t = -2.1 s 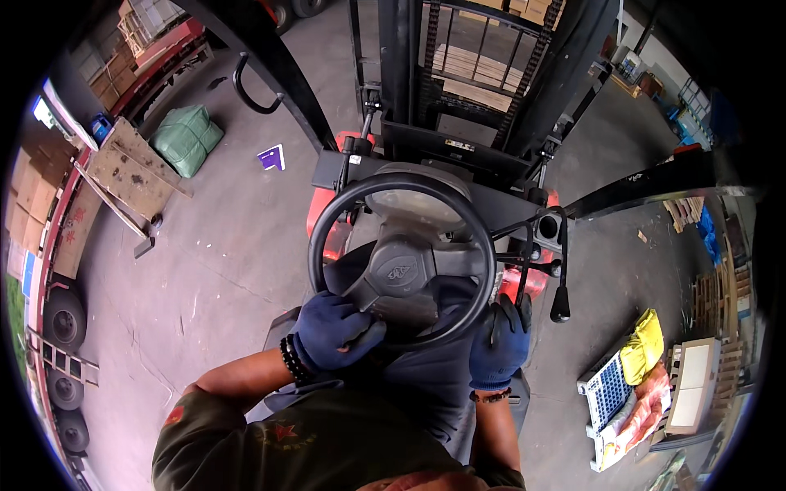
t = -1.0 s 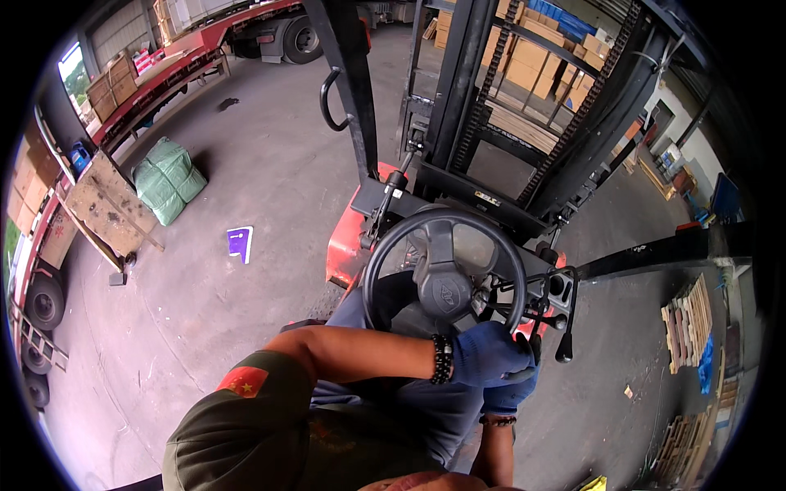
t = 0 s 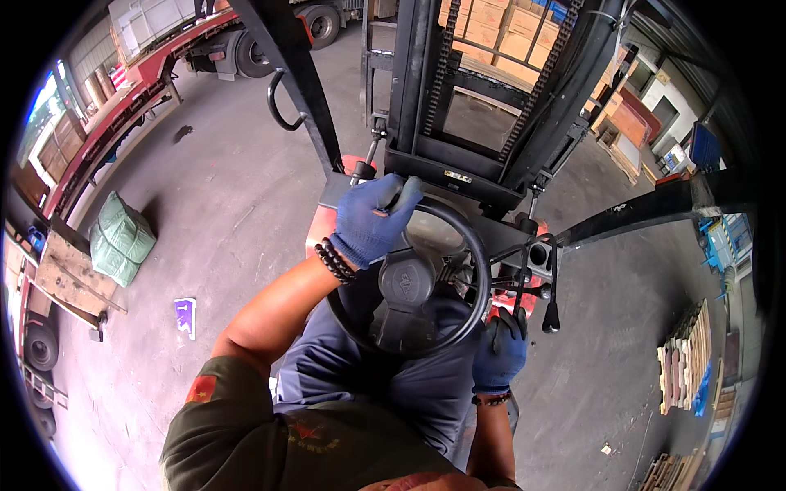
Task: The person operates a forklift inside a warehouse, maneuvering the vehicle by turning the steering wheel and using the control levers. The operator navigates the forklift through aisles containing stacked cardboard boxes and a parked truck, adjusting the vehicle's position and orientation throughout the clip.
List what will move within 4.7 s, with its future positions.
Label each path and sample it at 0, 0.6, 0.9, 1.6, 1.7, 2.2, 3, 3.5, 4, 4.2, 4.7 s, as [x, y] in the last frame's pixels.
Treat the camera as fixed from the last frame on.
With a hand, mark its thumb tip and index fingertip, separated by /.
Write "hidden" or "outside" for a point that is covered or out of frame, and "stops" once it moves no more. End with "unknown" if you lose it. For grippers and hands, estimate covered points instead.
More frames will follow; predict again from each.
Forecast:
black steering wheel: [408, 276] [414, 276] [420, 272] [435, 260] [433, 259] [410, 262] [434, 248] [448, 240] [460, 237] [462, 231] [452, 228]
black hydraulic control lever: [519, 292] [526, 291] [528, 290] [530, 278] [529, 279] [525, 283] [538, 271] [545, 265] [548, 263] [548, 254] [548, 238]
left hand: [417, 188]/[400, 199] [390, 205]/[382, 210] [395, 201]/[383, 213] [402, 195]/[396, 202] [402, 194]/[395, 203] [405, 186]/[391, 199] [384, 222]/[370, 233] [396, 236]/[392, 239] [416, 209]/[407, 215] [429, 187]/[410, 198] [418, 184]/[407, 192]
right hand: [491, 325]/[495, 317] [500, 323]/[501, 318] [503, 321]/[505, 314] [509, 307]/[512, 300] [507, 308]/[510, 301] [502, 314]/[504, 307] [516, 301]/[517, 297] [527, 290]/[526, 288] [532, 284]/[532, 283] [532, 279]/[532, 277] [535, 259]/[535, 258]

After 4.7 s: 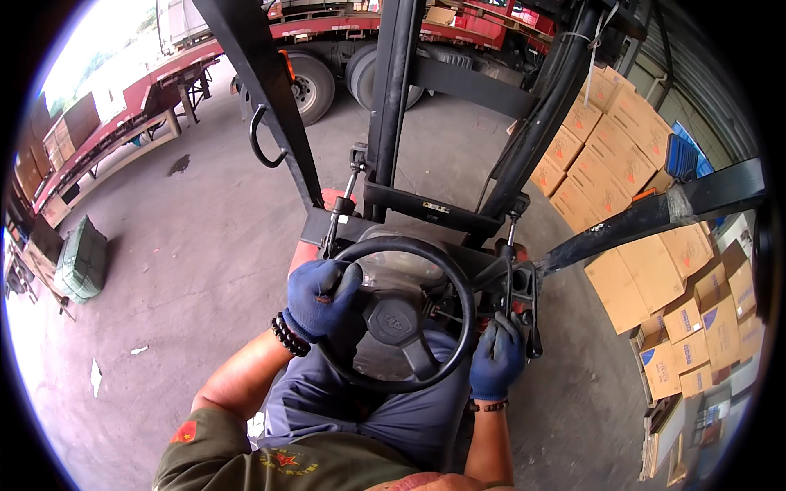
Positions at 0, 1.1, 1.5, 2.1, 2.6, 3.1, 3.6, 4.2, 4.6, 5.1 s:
black steering wheel: [394, 317] [407, 256] [410, 257] [407, 263] [411, 239] [416, 241] [411, 243] [410, 246] [409, 245] [420, 235]
black hydraulic control lever: [508, 301] [505, 211] [506, 209] [509, 208] [513, 252] [513, 252] [513, 252] [510, 204] [509, 199] [514, 190]
black hydraulic control lever: [534, 323] [534, 323] [534, 323] [534, 323] [536, 241] [537, 213] [533, 231] hidden hidden hidden
left hand: [357, 272]/[346, 282] [393, 199]/[380, 208] [460, 190]/[440, 199] [466, 345]/[450, 337] [389, 190]/[378, 200] [451, 176]/[431, 186] [394, 182]/[383, 192] [373, 204]/[364, 214] [375, 203]/[366, 213] [379, 193]/[369, 205]
right hand: [492, 327]/[493, 325] [511, 215]/[512, 226] [512, 213]/[514, 223] [516, 218]/[516, 226] [551, 242]/[545, 240] [557, 204]/[548, 205] [548, 228]/[541, 227] [518, 210]/[517, 209] [519, 205]/[517, 203] [523, 197]/[522, 200]

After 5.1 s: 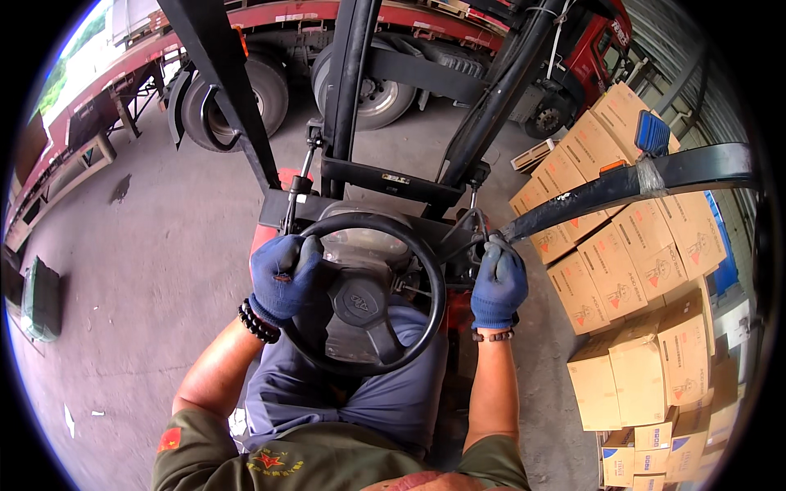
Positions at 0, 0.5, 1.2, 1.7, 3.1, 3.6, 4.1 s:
black steering wheel: [361, 297] [351, 302] [359, 295] [353, 296] [358, 300] [359, 297] [385, 317]
black hydraulic control lever: [484, 233] [480, 234] [487, 223] [486, 310] stops
left hand: [314, 246]/[304, 259] [307, 255]/[298, 266] [319, 245]/[309, 256] [314, 248]/[302, 263] [308, 255]/[307, 260] [307, 256]/[305, 262] [339, 277]/[334, 282]
right hand: [493, 245]/[492, 246] [489, 246]/[487, 246] [498, 234]/[495, 235] [445, 305]/[452, 295] [458, 341]/[457, 356] [460, 342]/[458, 355] [467, 346]/[465, 359]

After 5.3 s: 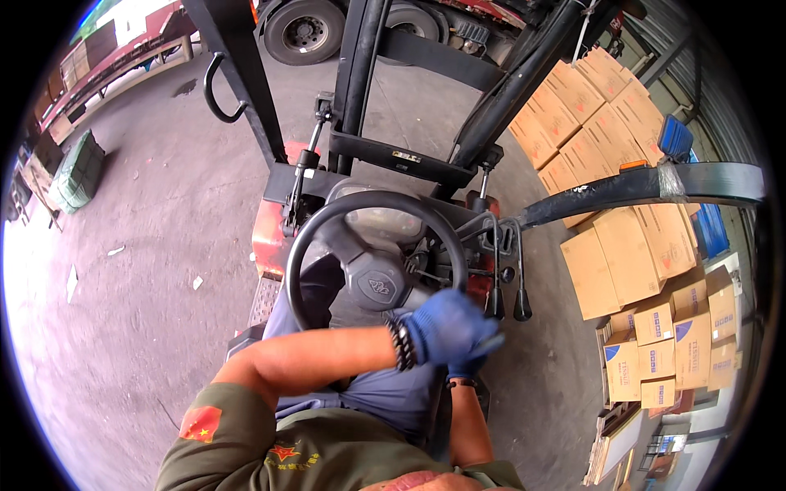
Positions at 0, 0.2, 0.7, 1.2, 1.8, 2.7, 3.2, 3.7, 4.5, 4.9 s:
black steering wheel: [377, 279] [371, 281] [378, 280] [382, 293] [387, 288] [408, 308] [407, 308] [406, 299] [396, 301] [416, 304]
left hand: [492, 339]/[471, 334] [416, 383]/[406, 375] [325, 242]/[317, 246] [490, 229]/[460, 234] [502, 253]/[473, 255] [361, 258]/[354, 264] [354, 339]/[350, 337] [498, 368]/[481, 362] [359, 358]/[354, 358] [528, 337]/[503, 335]
right hand: [469, 326]/[465, 340] [466, 323]/[464, 341] [470, 326]/[467, 343] [469, 328]/[467, 345] [475, 327]/[471, 344] [487, 335]/[482, 339] [488, 324]/[487, 322] [498, 280]/[488, 289] [486, 259]/[482, 268] [495, 262]/[502, 265]

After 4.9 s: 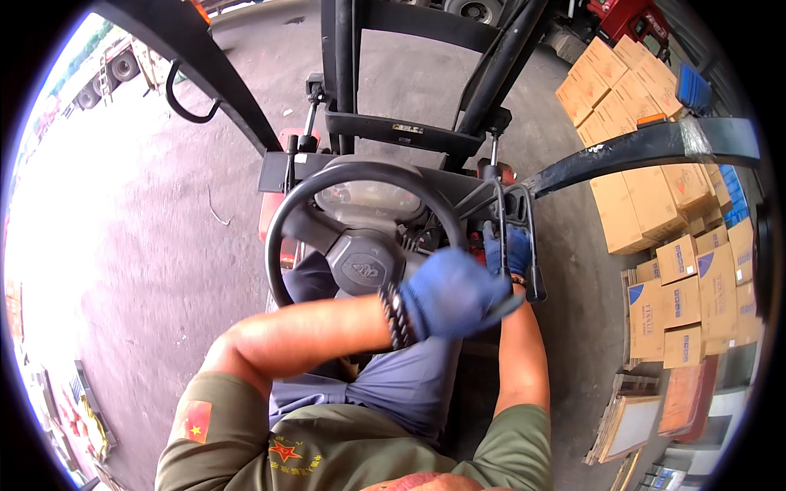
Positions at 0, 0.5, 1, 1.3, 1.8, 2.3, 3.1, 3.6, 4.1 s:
black steering wheel: [366, 260] [355, 266] [356, 262] [359, 245] [362, 230] [357, 209] [349, 216] [353, 193] [340, 191]
black hydraulic control lever: [504, 254] [504, 254] [504, 254] [504, 254] [504, 254] [504, 254] [504, 254] [504, 254] [480, 180]
black hydraulic control lever: [534, 257] [534, 257] [534, 257] [534, 257] [534, 257] [519, 213] [524, 183] [524, 185] [521, 221]
left hand: [512, 299]/[479, 296] [304, 182]/[303, 200] [318, 313]/[313, 313] [303, 187]/[300, 198] [457, 323]/[439, 316] [286, 200]/[283, 208] [360, 125]/[349, 140] [487, 168]/[453, 170] [457, 141]/[425, 149]
right hand: [489, 220]/[498, 224] [493, 221]/[504, 235] [485, 221]/[494, 230] [482, 216]/[490, 228] [481, 203]/[490, 212] [548, 234]/[527, 215] [544, 170]/[527, 163] [544, 166]/[527, 162] [455, 225]/[455, 221]

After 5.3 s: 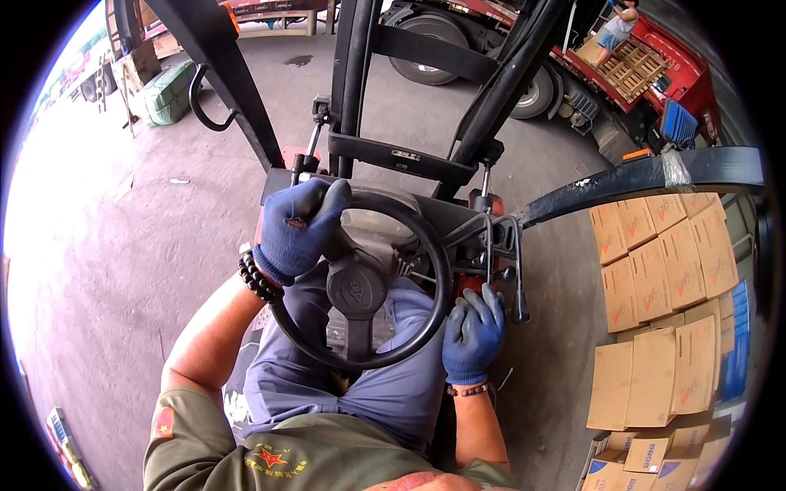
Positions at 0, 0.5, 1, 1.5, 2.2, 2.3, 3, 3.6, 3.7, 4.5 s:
black steering wheel: [357, 281] [361, 265] [363, 252] [363, 238] [365, 238] [365, 238] [365, 238] [360, 242] [359, 243] [373, 236]
black hydraulic control lever: [490, 273] [488, 264] [488, 250] [487, 232] stops
left hand: [344, 190]/[341, 199] [311, 201]/[311, 214] [302, 262]/[297, 265] [324, 292]/[321, 288] [327, 290]/[324, 287] [326, 291]/[323, 287] [325, 291]/[322, 286] [321, 295]/[318, 291] [319, 297]/[317, 293] [329, 282]/[331, 278]
right hand: [463, 310]/[461, 304] [459, 297]/[460, 294] [460, 277]/[461, 273] [461, 257]/[463, 255] [462, 258]/[464, 255] [461, 259]/[463, 256] [461, 258]/[464, 256] [459, 262]/[461, 259] [458, 264]/[461, 261] [462, 249]/[463, 248]

